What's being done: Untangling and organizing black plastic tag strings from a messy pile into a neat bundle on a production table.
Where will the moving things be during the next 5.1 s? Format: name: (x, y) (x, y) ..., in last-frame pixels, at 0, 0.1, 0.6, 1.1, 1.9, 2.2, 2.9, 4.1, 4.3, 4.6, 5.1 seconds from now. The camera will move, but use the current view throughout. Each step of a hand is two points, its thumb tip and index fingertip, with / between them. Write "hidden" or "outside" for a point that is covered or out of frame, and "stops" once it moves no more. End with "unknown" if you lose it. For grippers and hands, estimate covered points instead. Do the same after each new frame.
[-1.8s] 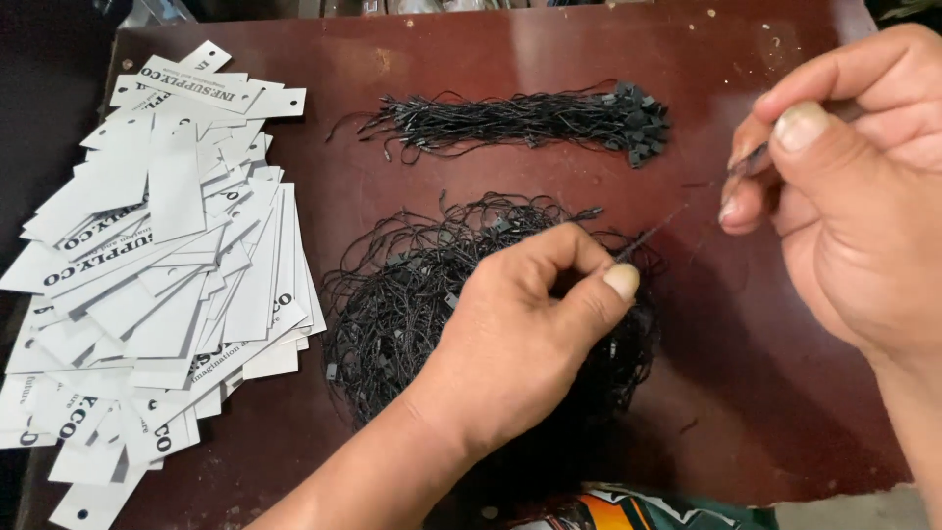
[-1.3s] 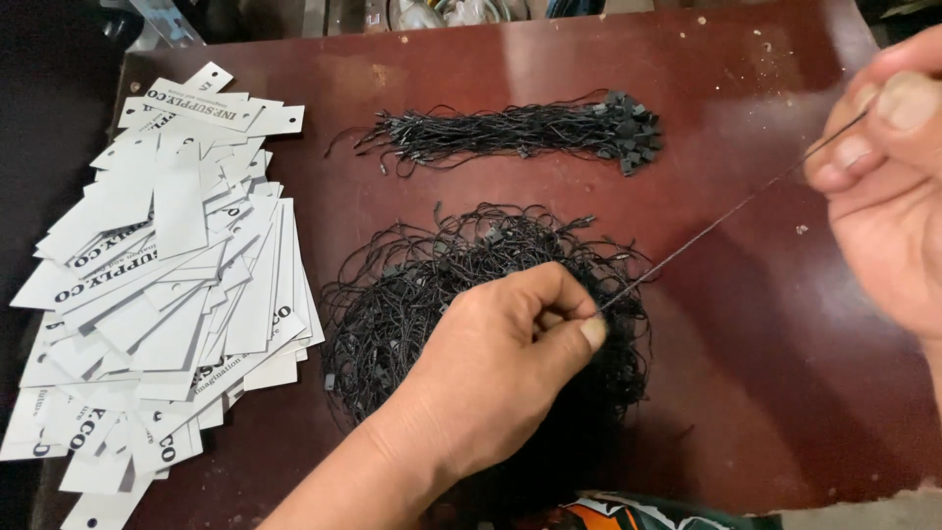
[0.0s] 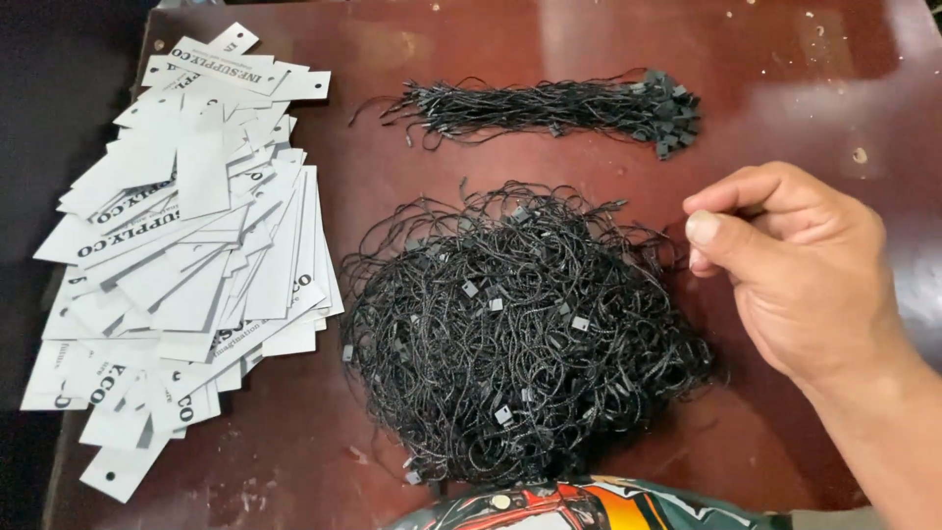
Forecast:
black tag string: (677, 240) (682, 239) (685, 235) (785, 191) (562, 103) (563, 114) (557, 107) hidden hidden (566, 50) (557, 96)
left hand: (260, 134)/(218, 102) (266, 112)/(221, 82) (250, 48)/(211, 41) (700, 295)/(723, 326) (428, 106)/(435, 109) (434, 126)/(420, 147) (433, 118)/(415, 131) unknown
right hand: (692, 226)/(701, 206) (698, 221)/(707, 203) (709, 223)/(710, 195) (892, 86)/(867, 98) (692, 93)/(709, 78) (696, 103)/(702, 97) (687, 98)/(697, 87) (735, 35)/(735, 84) (769, 52)/(769, 79) (717, 68)/(718, 73) (675, 80)/(684, 70)

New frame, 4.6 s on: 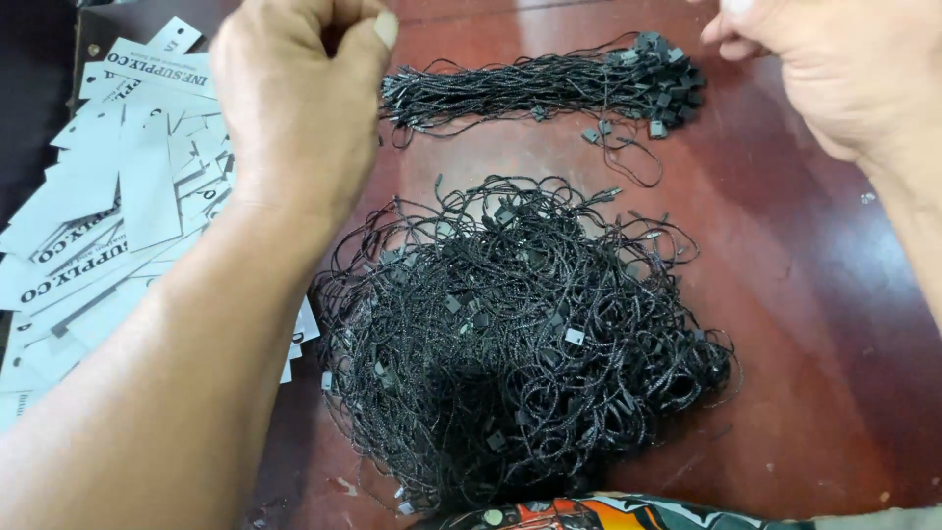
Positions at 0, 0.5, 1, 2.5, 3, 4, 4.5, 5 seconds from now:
black tag string: (552, 12) (545, 66) (545, 67) hidden hidden hidden hidden hidden
black tag string: hidden hidden hidden (698, 278) (713, 265) (703, 286) (710, 289) (729, 257)
left hand: (380, 21)/(367, 54) (404, 83)/(393, 91) (388, 85)/(391, 76) (541, 305)/(527, 278) (541, 302)/(527, 275) (540, 293)/(529, 270) stops
right hand: (728, 18)/(729, 24) (680, 36)/(689, 24) (694, 32)/(680, 27) (708, 283)/(696, 271) (732, 265)/(705, 257) (724, 290)/(696, 273) (724, 292)/(694, 283) (738, 249)/(734, 241)

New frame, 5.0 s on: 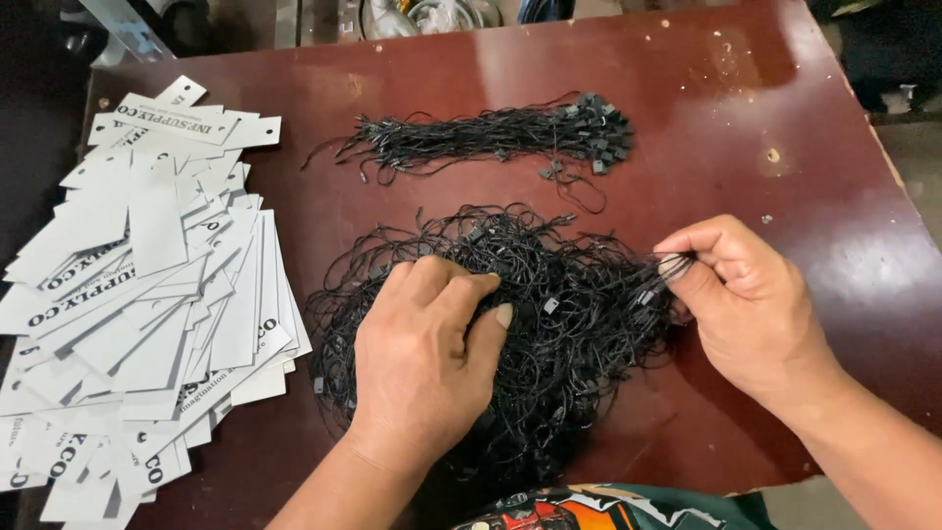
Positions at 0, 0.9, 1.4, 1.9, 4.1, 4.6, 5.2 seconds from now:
black tag string: (661, 269) (669, 276) (686, 276) (696, 295) (689, 292) (655, 266) (614, 206)
left hand: (501, 303)/(494, 281) (502, 302)/(492, 281) (500, 300)/(489, 282) (499, 302)/(489, 285) (738, 366)/(728, 234) (630, 283)/(636, 301) (473, 201)/(490, 237)
right hand: (667, 262)/(664, 256) (688, 285)/(696, 295) (709, 285)/(704, 262) (719, 280)/(718, 265) (742, 268)/(735, 244) unknown

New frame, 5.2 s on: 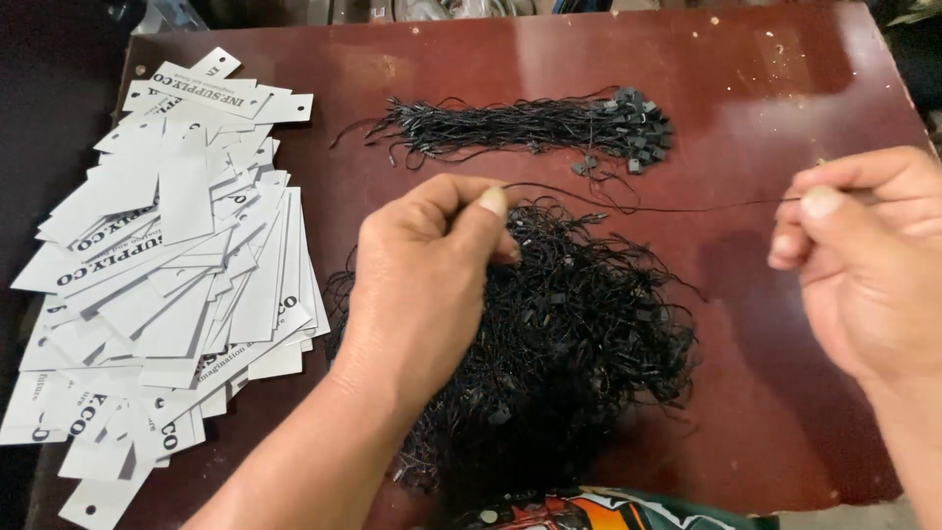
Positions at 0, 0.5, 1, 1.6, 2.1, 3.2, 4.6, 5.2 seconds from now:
black tag string: (648, 208) (570, 217) (556, 115) (520, 205) (542, 126) (528, 125) hidden hidden
left hand: (503, 193)/(518, 231) (418, 217)/(434, 236) (404, 132)/(419, 153) (401, 202)/(414, 213) (408, 129)/(416, 148) (384, 144)/(375, 93) (500, 282)/(496, 246) (501, 283)/(496, 244)
right hand: (806, 197)/(821, 189) (701, 222)/(715, 207) (695, 103)/(702, 88) (642, 214)/(610, 200) (661, 124)/(669, 108) (694, 122)/(686, 98) (663, 217)/(644, 203) (659, 217)/(669, 219)

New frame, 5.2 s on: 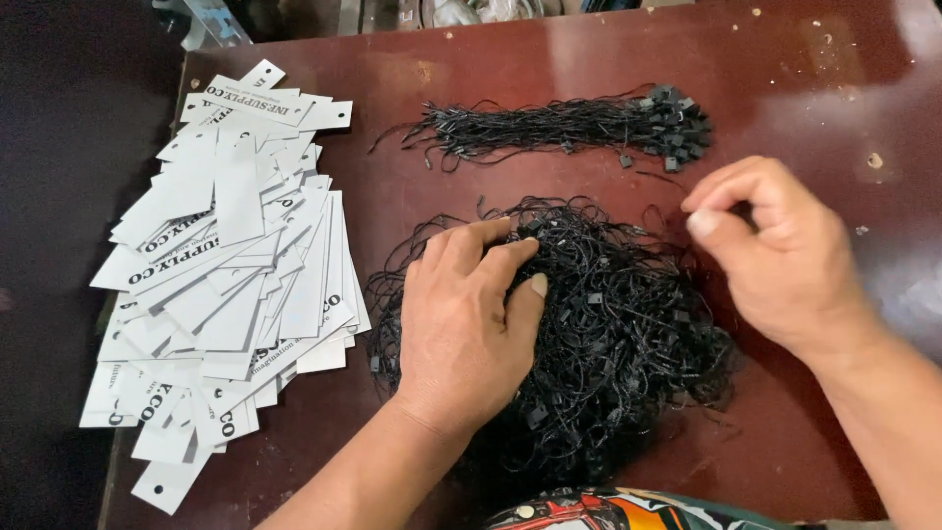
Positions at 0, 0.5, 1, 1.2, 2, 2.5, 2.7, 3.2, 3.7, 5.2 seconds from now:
black tag string: (626, 159) (624, 159) (622, 170) (626, 176) (640, 180) (627, 177) (626, 173) (624, 178) (668, 139) (637, 154)
left hand: (537, 282)/(533, 244) (535, 278)/(529, 245) (536, 279)/(530, 246) (535, 279)/(532, 246) (535, 279)/(530, 245) (535, 278)/(529, 246) (536, 278)/(530, 245) (539, 279)/(530, 244) (539, 278)/(534, 240) (518, 204)/(518, 236)
right hand: (699, 216)/(709, 218) (652, 213)/(619, 168) (664, 216)/(629, 188) (715, 182)/(690, 170) (660, 184)/(662, 196) (650, 187)/(656, 198) (644, 192)/(651, 190) (649, 195)/(650, 202) (704, 129)/(704, 143) (768, 99)/(784, 90)

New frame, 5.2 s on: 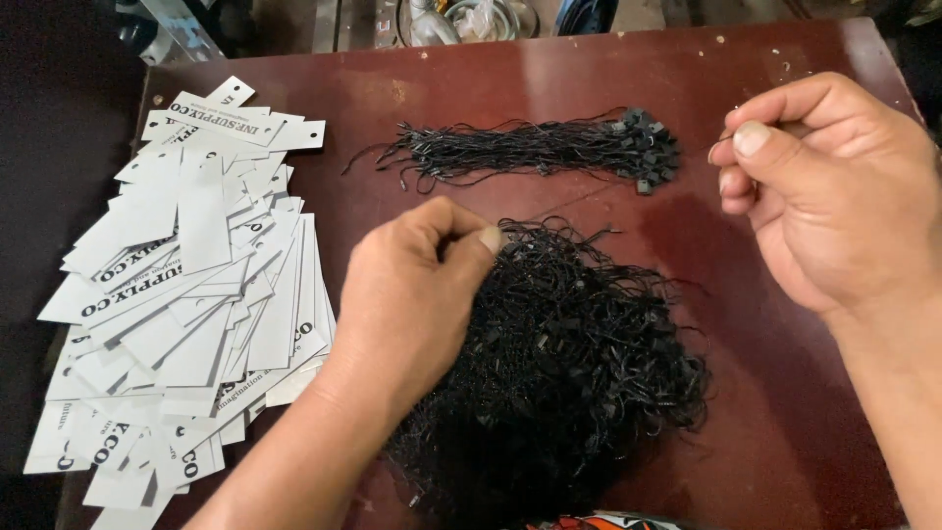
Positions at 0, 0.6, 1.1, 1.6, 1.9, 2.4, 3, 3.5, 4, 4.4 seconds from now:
black tag string: (606, 187) (575, 144) (558, 142) (539, 146) hidden hidden hidden hidden hidden hidden
black tag string: hidden hidden hidden hidden hidden (642, 275) (653, 271) (655, 272) (680, 276) (696, 282)
left hand: (491, 233)/(492, 265) (454, 156)/(446, 168) (438, 149)/(421, 153) (416, 203)/(391, 134) (543, 305)/(537, 278) (540, 306)/(533, 279) (546, 305)/(538, 259) (575, 323)/(553, 266) (575, 322)/(558, 273) (574, 322)/(557, 275)
right hand: (730, 134)/(745, 126) (699, 127)/(700, 127) (676, 133)/(671, 132) (718, 200)/(709, 184) (666, 257)/(652, 248) (660, 271)/(656, 277) (671, 279)/(671, 263) (669, 284)/(666, 271) (698, 290)/(695, 276) (711, 289)/(706, 279)

